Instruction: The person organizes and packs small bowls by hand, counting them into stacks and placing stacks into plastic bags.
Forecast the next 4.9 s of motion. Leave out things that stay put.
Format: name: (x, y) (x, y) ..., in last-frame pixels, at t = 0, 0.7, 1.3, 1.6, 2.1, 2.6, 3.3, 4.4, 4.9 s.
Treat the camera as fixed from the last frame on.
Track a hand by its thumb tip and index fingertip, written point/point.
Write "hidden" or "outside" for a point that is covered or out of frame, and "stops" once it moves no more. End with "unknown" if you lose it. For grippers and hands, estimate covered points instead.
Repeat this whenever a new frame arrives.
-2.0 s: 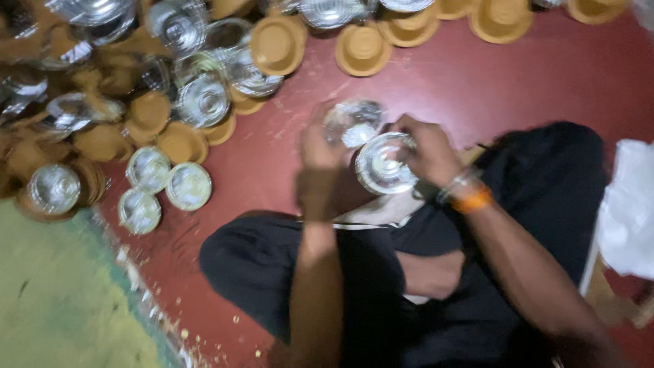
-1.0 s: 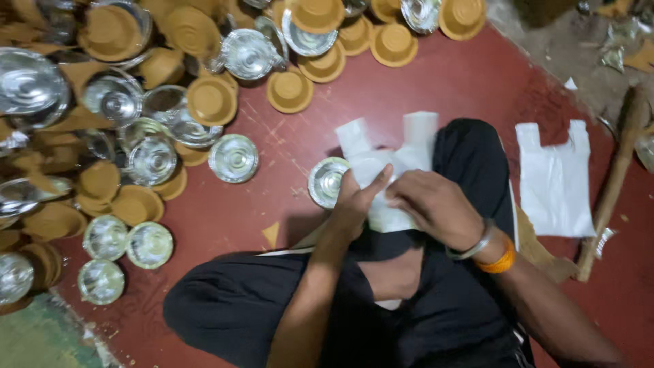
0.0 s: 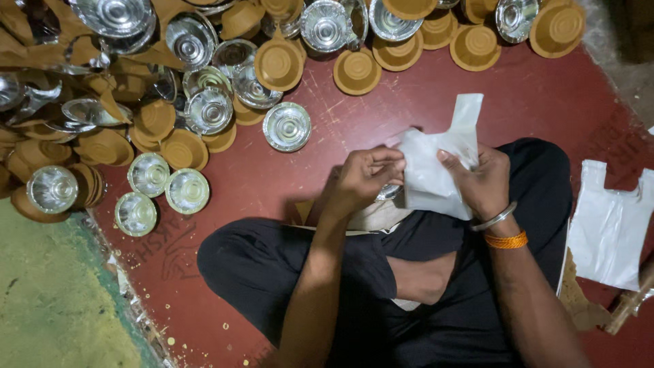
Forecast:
short stack of foil bowls: (388, 190) (388, 190) (388, 190) (388, 190) (388, 190) (388, 190) (374, 173) (396, 177) (395, 137)
thin white plastic bag: (434, 172) (413, 178) (401, 184) (403, 173) (398, 163) (426, 147) (386, 165) (403, 163) (391, 140)
white plastic carry bag: hidden (453, 152) (610, 219) (598, 233) stops
left hand: (401, 164)/(407, 161) (422, 172)/(404, 177) (392, 151)/(391, 141) (386, 151)/(395, 143) (398, 132)/(392, 138) (389, 150)/(397, 149) (352, 133)/(359, 137) (396, 140)/(393, 140) (360, 133)/(354, 135)
right hand: (440, 154)/(444, 150) (440, 159)/(439, 155) (581, 202)/(598, 190) (457, 177)/(465, 145) (410, 144)/(404, 146) (433, 156)/(439, 121) (423, 147)/(418, 138) (392, 173)/(386, 153) (422, 153)/(420, 157)

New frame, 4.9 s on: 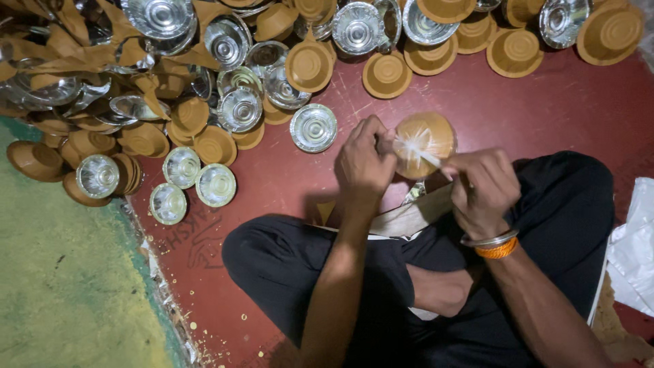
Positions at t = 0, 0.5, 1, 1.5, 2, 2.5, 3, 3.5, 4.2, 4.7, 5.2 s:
short stack of foil bowls: (423, 143) (424, 180) (425, 179) (438, 174) (563, 264) hidden hidden hidden hidden hidden hidden
stack of foil-lined paper bowls: (313, 128) (313, 128) (313, 128) (313, 128) (313, 128) (314, 123) (417, 132) (626, 69) (604, 105) outside (628, 121)
thin white plastic bag: (419, 146) (424, 172) (429, 167) (440, 166) (555, 273) hidden hidden hidden hidden hidden hidden
left hand: (388, 136)/(383, 138) (425, 144)/(420, 150) (430, 144)/(424, 143) (428, 143)/(422, 150) (435, 155)/(431, 153) (331, 129)/(317, 120) (399, 144)/(398, 126) outside (550, 40)/(566, 0) outside (560, 104)/(554, 67)
right hand: (450, 160)/(448, 163) (429, 155)/(425, 147) (422, 166)/(432, 156) (461, 151)/(456, 140) (577, 233)/(595, 205) outside (426, 110)/(434, 96) outside outside outside outside

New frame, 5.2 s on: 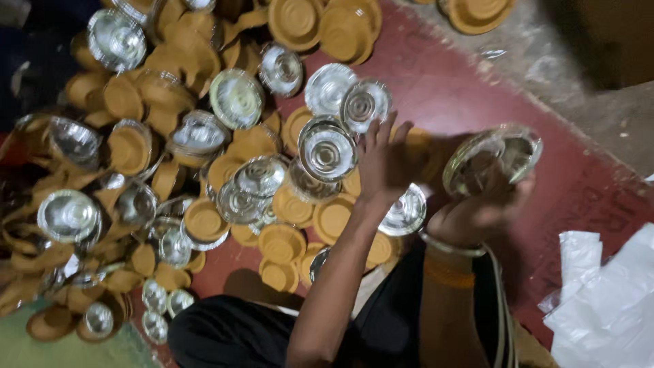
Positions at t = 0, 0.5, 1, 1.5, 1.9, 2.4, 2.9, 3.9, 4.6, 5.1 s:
stack of foil-lined paper bowls: (493, 162) (398, 141) (323, 203) (285, 212) (291, 241) (289, 264) (302, 223) (270, 210) (341, 201) (344, 200)
wide foil bowl: hidden hidden hidden (199, 295) (179, 272) (161, 282) (140, 295) (129, 290) hidden hidden
small foil bowl: (180, 304) (180, 304) (180, 304) (180, 304) (180, 304) (180, 304) (180, 304) (180, 304) (180, 304) (197, 282)
left hand: (428, 157)/(410, 125) (361, 238)/(339, 213) (359, 281)/(344, 260) (193, 296)/(175, 287) (161, 275)/(153, 265) (144, 287)/(134, 280) (123, 304)/(114, 294) (120, 300)/(116, 289) (159, 318)/(139, 306) (239, 292)/(214, 271)
right hand: (501, 163)/(513, 154) (397, 159)/(402, 144) (325, 219)/(317, 204) (276, 231)/(272, 218) (267, 245)/(259, 232) (264, 276)/(258, 260) (279, 233)/(278, 215) (266, 220)/(241, 202) (321, 224)/(321, 208) (335, 218)/(339, 202)

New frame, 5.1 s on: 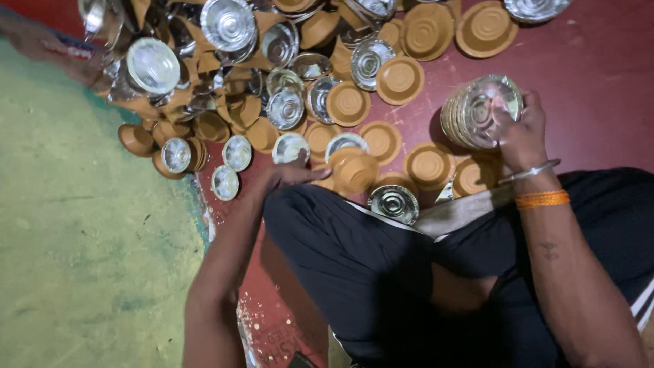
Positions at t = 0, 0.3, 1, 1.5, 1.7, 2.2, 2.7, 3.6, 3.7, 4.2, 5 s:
stack of foil-lined paper bowls: (482, 112) (497, 105) (462, 121) (487, 108) (426, 173) (495, 113) (446, 128) (498, 103) (492, 104) (489, 96) (419, 133)
small foil bowl: (290, 150) (328, 136) (365, 115) (365, 115) (365, 115) (365, 115) (365, 115) (362, 122) (350, 114) hidden hidden
small brown paper bowl: hidden hidden (380, 155) (382, 115) (378, 136) (405, 136) hidden hidden hidden hidden hidden
left hand: (326, 172)/(302, 153) (379, 171)/(354, 157) (452, 161)/(424, 109) (399, 133)/(365, 94) (392, 154)/(361, 119) (418, 150)/(394, 122) (401, 133)/(406, 129) (341, 131)/(337, 123) (333, 122)/(323, 114) (427, 122)/(429, 86) (368, 103)/(370, 98)
right hand: (494, 104)/(503, 92) (511, 95)/(522, 86) (477, 112)/(481, 102) (498, 108)/(506, 96) (434, 159)/(441, 143) (511, 106)/(514, 94) (439, 134)/(464, 94) (496, 106)/(529, 78) (491, 106)/(524, 78) (490, 97)/(523, 64) (422, 130)/(427, 102)

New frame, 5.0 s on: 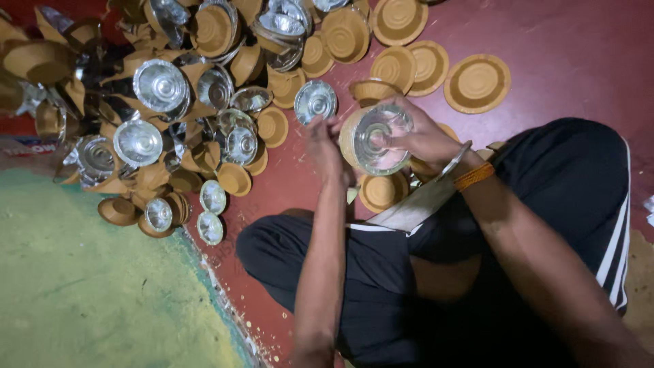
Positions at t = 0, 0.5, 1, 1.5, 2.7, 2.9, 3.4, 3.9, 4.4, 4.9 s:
stack of foil-lined paper bowls: (376, 139) (484, 41) (493, 32) (527, 22) (522, 32) (505, 37) (440, 78) (461, 66) (442, 107) (451, 92)
brown paper bowl: (383, 191) (383, 191) (383, 191) (383, 191) (383, 191) (383, 191) (412, 182) (379, 148) hidden hidden
brown paper bowl: (393, 71) (393, 71) (393, 71) (431, 68) (422, 127) (415, 111) hidden hidden hidden hidden
left hand: (323, 118)/(325, 111) (325, 110)/(316, 104) (377, 119)/(373, 102) (449, 89)/(437, 46) (445, 143)/(419, 99) (434, 113)/(407, 81) (419, 182)/(397, 153) (389, 140)/(367, 117) (360, 124)/(360, 116) (380, 123)/(370, 109)
right hand: (377, 137)/(376, 106) (489, 34)/(490, 27) (497, 24)/(504, 11) (540, 10)/(537, 7) (538, 10)/(544, 6) (526, 24)/(517, 20) (434, 83)/(444, 52) (470, 74)/(453, 64) (444, 109)/(446, 95) (468, 83)/(472, 71)

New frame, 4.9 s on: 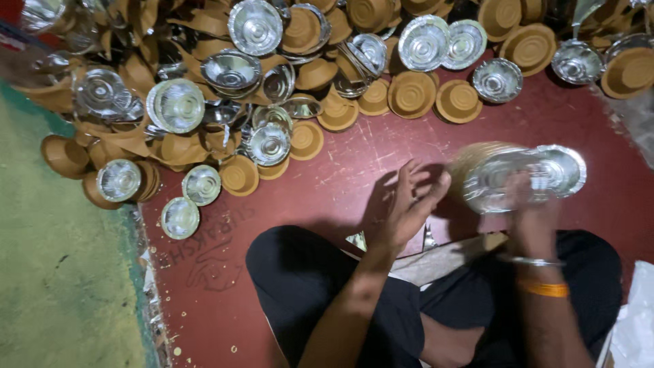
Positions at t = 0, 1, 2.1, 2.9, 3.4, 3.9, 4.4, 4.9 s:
stack of foil-lined paper bowls: (493, 179) (430, 171) (429, 176) (430, 173) (434, 174) (435, 180) (375, 164) (359, 162)
white plastic carry bag: (636, 332) (636, 332) (636, 332) (636, 332) (636, 332) (636, 332) (636, 332) outside
short stack of foil bowls: hidden hidden hidden hidden hidden (443, 222) (457, 224) (457, 224)
left hand: (438, 181)/(419, 165) (427, 191)/(392, 148) (425, 190)/(388, 150) (427, 191)/(390, 149) (428, 190)/(394, 152) (433, 205)/(410, 154) (358, 168)/(328, 163) (498, 227)/(501, 217)
right hand: (514, 178)/(514, 170) (471, 201)/(481, 198) (474, 203)/(469, 201) (461, 200)/(472, 187) (456, 203)/(476, 198) (456, 211)/(470, 200) outside outside

